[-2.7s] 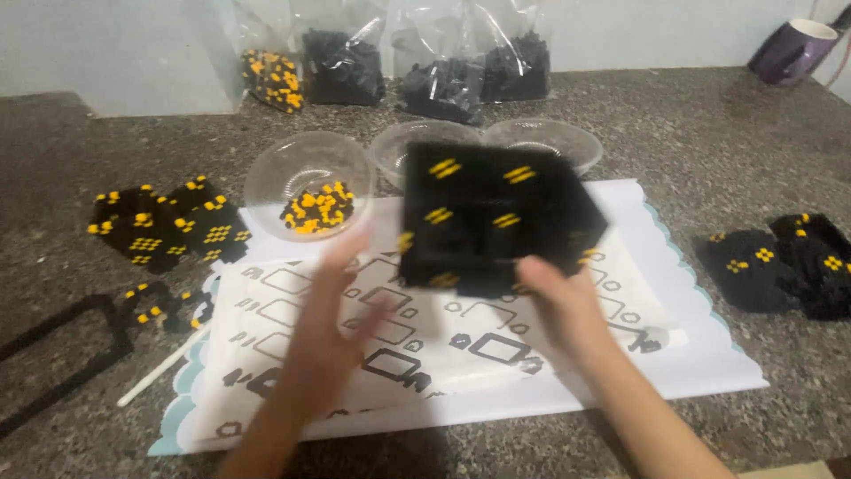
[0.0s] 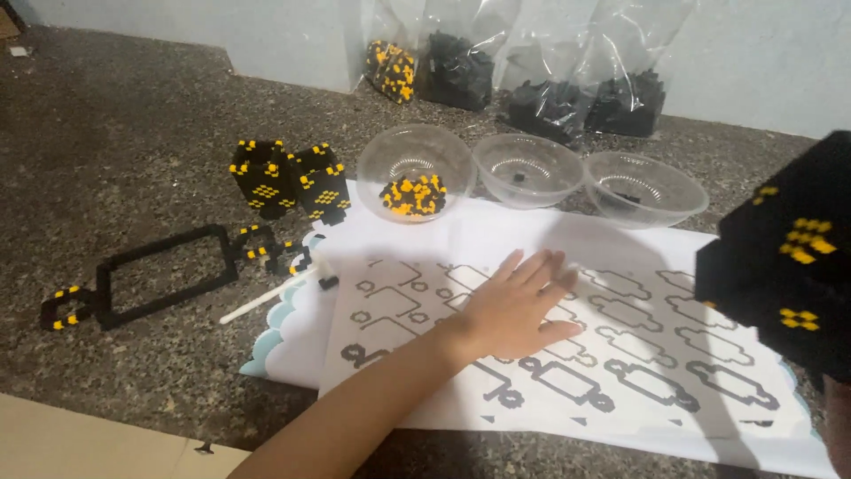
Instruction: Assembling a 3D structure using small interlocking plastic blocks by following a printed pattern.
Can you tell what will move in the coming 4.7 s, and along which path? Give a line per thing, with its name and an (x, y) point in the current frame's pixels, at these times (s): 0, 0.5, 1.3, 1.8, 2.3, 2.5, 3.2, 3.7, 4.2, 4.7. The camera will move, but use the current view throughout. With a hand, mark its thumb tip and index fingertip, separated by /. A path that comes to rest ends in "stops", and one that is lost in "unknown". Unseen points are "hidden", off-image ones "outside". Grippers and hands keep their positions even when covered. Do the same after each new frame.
large black block box with yellow flowers: hidden hidden (658, 216) (637, 221) (642, 225) (643, 223) (590, 254) (558, 258) (562, 275) (564, 273)
printed pattern sheet: (558, 346) (545, 348) (503, 328) (506, 332) (514, 342) (512, 341) (534, 345) stops
left hand: (582, 328)/(573, 282) (543, 450)/(526, 359) (452, 244)/(456, 237) (356, 250)/(370, 237) (362, 256)/(375, 251) (359, 259)/(374, 251) (482, 291)/(477, 207) (502, 297)/(497, 216) (504, 307)/(505, 212) (488, 313)/(499, 226)

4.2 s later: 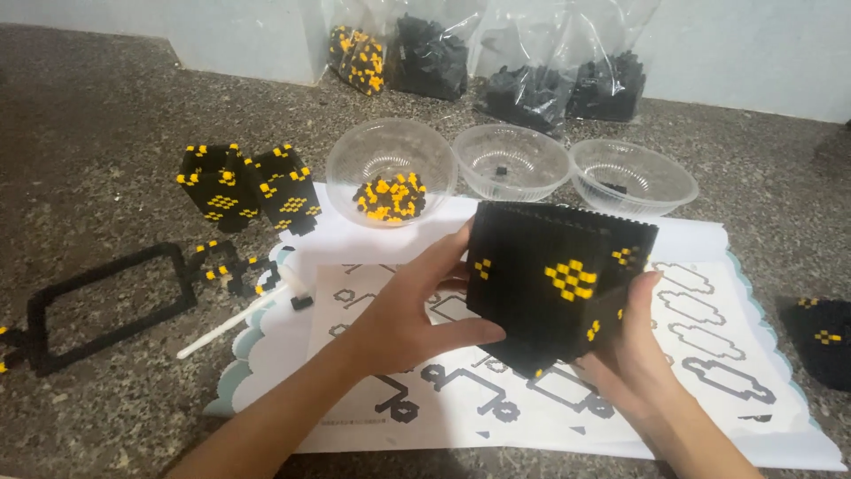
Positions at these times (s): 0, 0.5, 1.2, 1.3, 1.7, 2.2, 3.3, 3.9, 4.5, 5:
large black block box with yellow flowers: (558, 286) (561, 283) (550, 277) (550, 277) (547, 277) (547, 278) (540, 279) (622, 273) (612, 312) (551, 286)
left hand: (499, 332)/(494, 221) (481, 336)/(488, 238) (479, 333)/(491, 229) (475, 328)/(487, 229) (459, 314)/(481, 227) (458, 316)/(480, 228) (455, 306)/(483, 233) (416, 237)/(453, 196) (487, 343)/(503, 320) (477, 285)/(495, 281)
right hand: (644, 269)/(564, 259) (647, 280)/(576, 291) (638, 305)/(584, 342) (636, 307)/(600, 345) (630, 312)/(586, 335) (634, 321)/(570, 295) (612, 316)/(583, 277) (656, 249)/(585, 249) (610, 253)/(546, 263) (623, 278)/(535, 284)

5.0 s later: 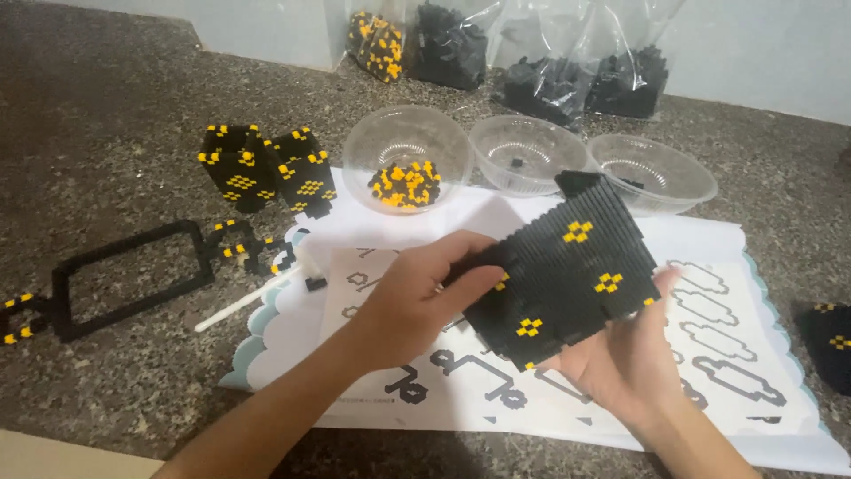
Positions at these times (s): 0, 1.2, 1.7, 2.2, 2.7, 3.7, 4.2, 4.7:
large black block box with yellow flowers: (565, 277) (600, 281) (582, 270) (569, 284) (606, 303) (850, 236) (829, 229) (797, 218)
left hand: (492, 270)/(509, 268) (546, 352)/(500, 194) (494, 295)/(518, 219) (485, 306)/(472, 246) (483, 291)/(501, 209) (468, 273)/(488, 241) (315, 154)/(325, 143) (305, 303)/(338, 277)
right hand: (638, 272)/(547, 275) (542, 339)/(565, 312) (544, 403)/(682, 317) (662, 353)/(703, 241) (649, 381)/(681, 234) outside unknown

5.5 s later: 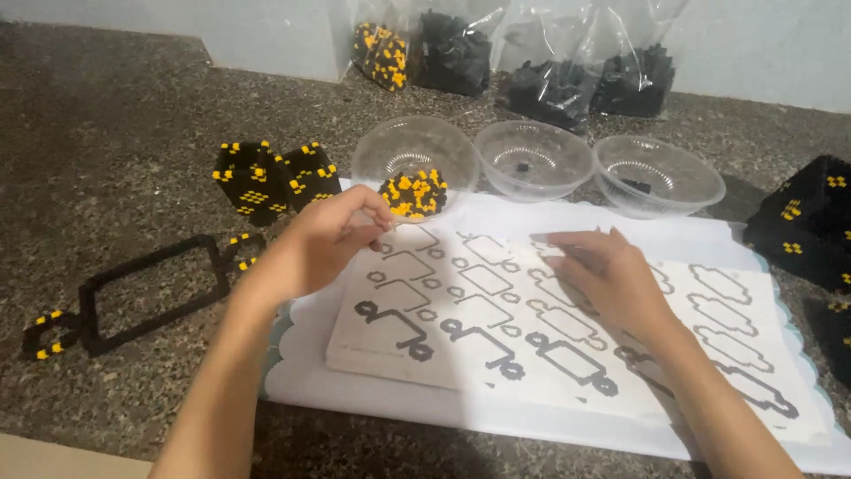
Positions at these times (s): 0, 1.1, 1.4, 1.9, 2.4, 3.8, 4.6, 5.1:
small black block piece: hidden (494, 313) (515, 289) (507, 296) (498, 296) (524, 284) (518, 286) (520, 294)
left hand: (371, 233)/(386, 224) (481, 315)/(491, 279) (425, 220)/(435, 213) (425, 221)/(434, 216) (429, 223)/(440, 223) stops
right hand: (549, 261)/(542, 238) (504, 326)/(489, 320) (524, 293)/(511, 301) (516, 297)/(500, 314) (511, 302)/(499, 316) (527, 292)/(503, 276) (522, 293)/(511, 292) (522, 299)/(508, 294)

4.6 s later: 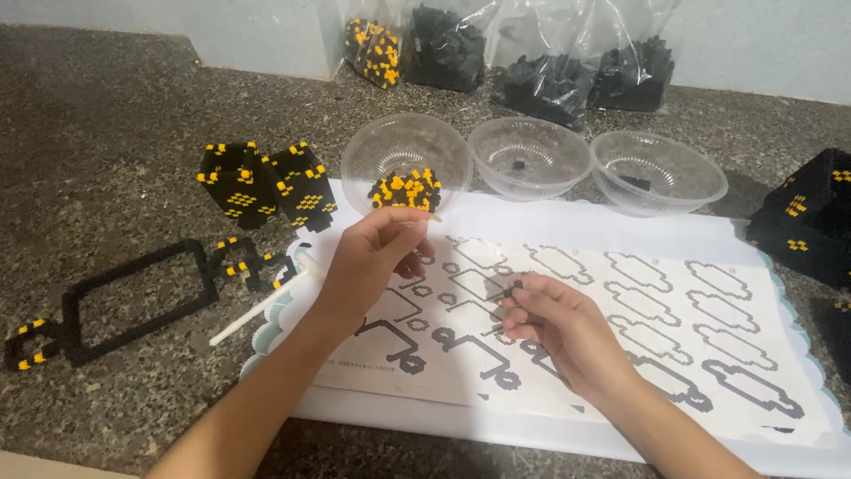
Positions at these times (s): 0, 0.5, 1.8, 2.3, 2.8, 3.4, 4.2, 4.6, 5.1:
small black block piece: (515, 287) (517, 296) (506, 298) (497, 308) (463, 276) (421, 233) (418, 237) (422, 244) (427, 252)
left hand: (421, 226)/(432, 224) (420, 226)/(431, 224) (421, 227)/(432, 225) (438, 243)/(442, 255) (456, 283)/(455, 264) (410, 234)/(419, 225) (411, 228)/(429, 223) (416, 234)/(433, 227) (422, 240)/(433, 235)
right hand: (519, 295)/(508, 293) (519, 301)/(505, 296) (508, 300)/(487, 295) (512, 313)/(483, 297) (506, 316)/(491, 296) (535, 283)/(524, 288) stops

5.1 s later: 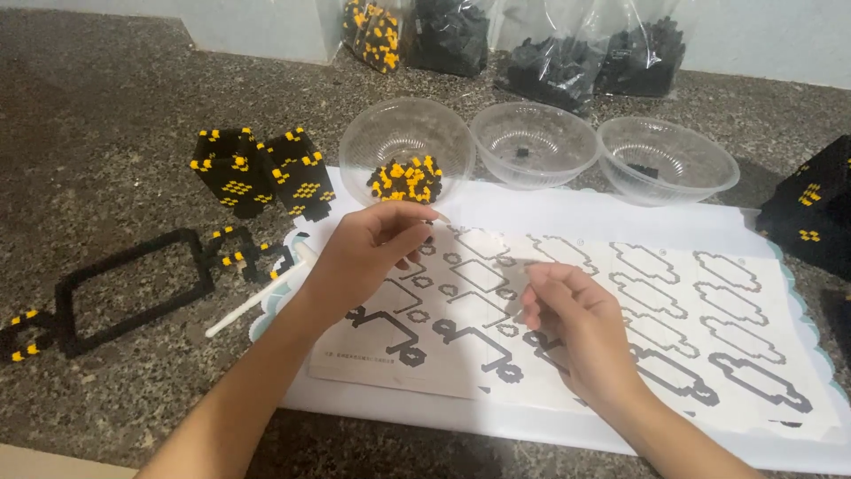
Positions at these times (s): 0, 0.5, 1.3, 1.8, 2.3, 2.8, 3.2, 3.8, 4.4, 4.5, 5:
small black block piece: (428, 241) (432, 246) (439, 240) (450, 255) (486, 279) (538, 262) (584, 244) (637, 227) (637, 225) (637, 227) (630, 227)
short strip of black blocks: (645, 170) (645, 170) (645, 170) (645, 170) (645, 170) (645, 170) (645, 170) (645, 170) (664, 198) (656, 199) hidden
left hand: (424, 229)/(435, 224) (429, 236)/(440, 235) (430, 239)/(449, 234) (438, 252)/(449, 240) (474, 281)/(473, 263) (441, 232)/(442, 229) (532, 171)/(525, 184) (649, 165)/(653, 173) (657, 175)/(655, 186) (647, 178)/(647, 191) (677, 138)/(712, 127)
right hand: (537, 277)/(526, 278) (535, 277)/(525, 278) (532, 274)/(524, 289) (532, 277)/(522, 280) (491, 305)/(484, 270) (550, 267)/(536, 255) (594, 248)/(587, 241) (649, 229)/(636, 226) (648, 229)/(638, 226) (647, 229)/(639, 227) (640, 229)/(632, 227)

